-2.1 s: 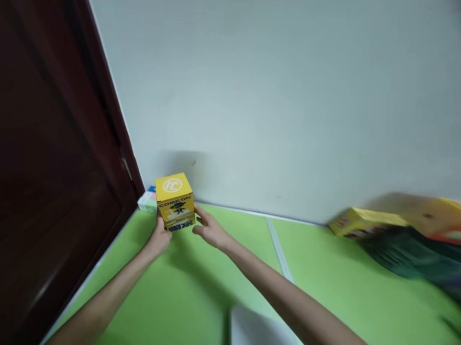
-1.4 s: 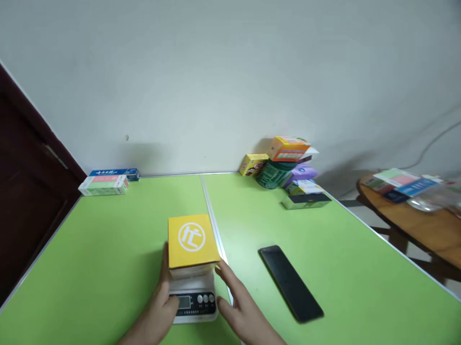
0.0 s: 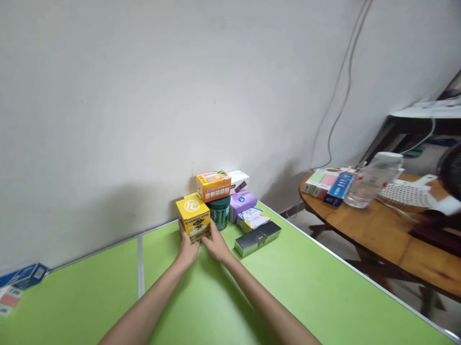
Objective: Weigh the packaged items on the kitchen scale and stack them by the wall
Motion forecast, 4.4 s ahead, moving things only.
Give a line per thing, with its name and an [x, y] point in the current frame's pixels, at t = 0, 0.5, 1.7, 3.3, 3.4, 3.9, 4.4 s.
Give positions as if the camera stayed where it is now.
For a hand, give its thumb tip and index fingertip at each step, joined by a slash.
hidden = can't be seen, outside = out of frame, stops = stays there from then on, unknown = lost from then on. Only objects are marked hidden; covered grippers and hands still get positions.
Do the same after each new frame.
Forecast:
light green toothpaste box: [4, 310] [4, 310] [4, 328] outside [219, 321] [268, 252] [264, 249]
right hand: [204, 239]/[203, 215] [204, 259]/[201, 240] outside outside/[215, 327] [260, 344]/[257, 305] [288, 247]/[293, 237] [283, 258]/[284, 245]

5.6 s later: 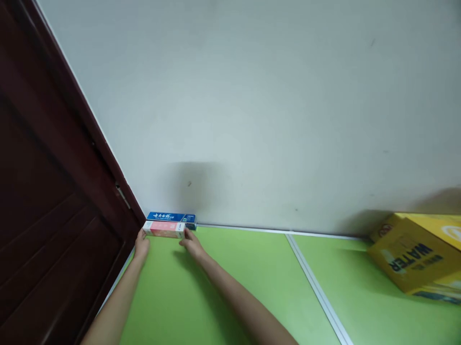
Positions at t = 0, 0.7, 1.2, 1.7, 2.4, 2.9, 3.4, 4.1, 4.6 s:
pink toothpaste box: [164, 229] outside outside hidden hidden hidden hidden hidden hidden
blue toothpaste box: [171, 218] [171, 218] [171, 218] [171, 218] [171, 218] [171, 218] [171, 218] [175, 223] [175, 228]
left hand: [149, 235]/[148, 225] outside unknown
right hand: [179, 242]/[180, 226] outside outside unknown

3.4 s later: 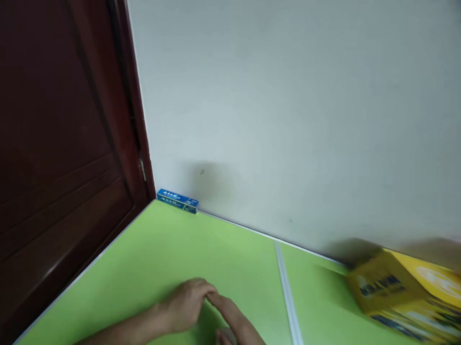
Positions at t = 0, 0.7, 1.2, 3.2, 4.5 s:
left hand: [202, 299]/[220, 304] [162, 206]/[156, 192] [160, 210]/[161, 199] outside outside

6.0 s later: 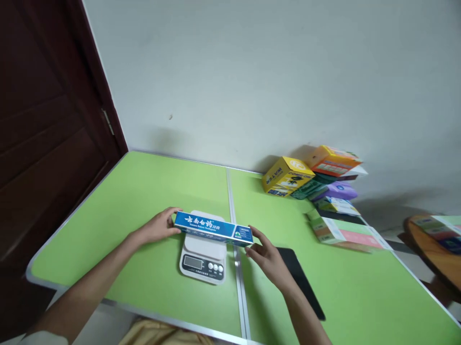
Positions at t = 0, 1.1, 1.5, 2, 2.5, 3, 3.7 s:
pink toothpaste box: [356, 240] [356, 240] [356, 240] [356, 240] [356, 240] [356, 240] [307, 252]
blue toothpaste box: [212, 228] [193, 152] stops
left hand: [180, 231]/[182, 211] [175, 153]/[175, 146] [174, 156]/[173, 153] [175, 173]/[177, 168] [319, 249]/[328, 253] unknown
right hand: [248, 245]/[248, 227] [212, 160]/[213, 155] [210, 161]/[211, 158] [209, 182]/[206, 178] [335, 280]/[313, 261] [393, 257]/[404, 248] [344, 273]/[345, 262]

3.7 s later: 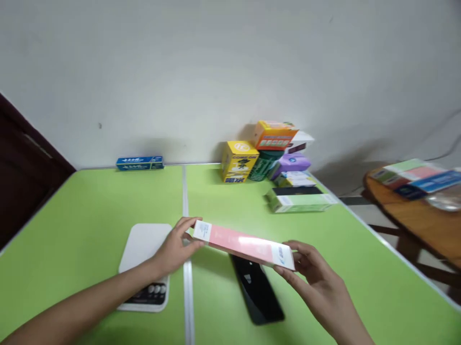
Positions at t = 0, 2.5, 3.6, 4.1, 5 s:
pink toothpaste box: [243, 245] [152, 240] [141, 154] stops
left hand: [202, 242]/[204, 220] [113, 253]/[118, 228] [125, 160]/[126, 157] [123, 160]/[125, 160] [257, 220]/[262, 219]

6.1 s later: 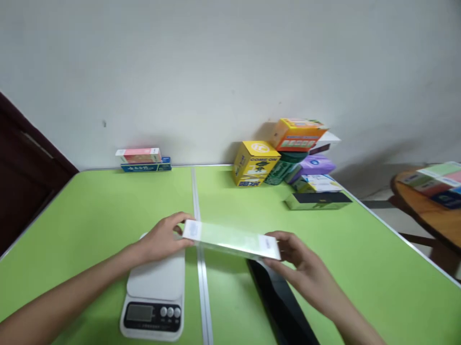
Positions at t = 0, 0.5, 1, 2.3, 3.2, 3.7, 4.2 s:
light green toothpaste box: [230, 240] [170, 254] [173, 250] [148, 171] [143, 169] stops
long glossy black box: [318, 200] [318, 200] [318, 200] [318, 200] [318, 200] [318, 200] [297, 221]
left hand: [194, 243]/[199, 227] [119, 270]/[125, 227] [121, 257]/[130, 240] [129, 176]/[130, 172] [231, 258]/[245, 247] [305, 216]/[298, 195] [280, 224]/[280, 211]
right hand: [267, 256]/[269, 241] [196, 263]/[194, 238] [184, 250]/[180, 237] [161, 173]/[164, 173] [230, 271]/[218, 263] [357, 221]/[365, 204] [338, 233]/[334, 217]

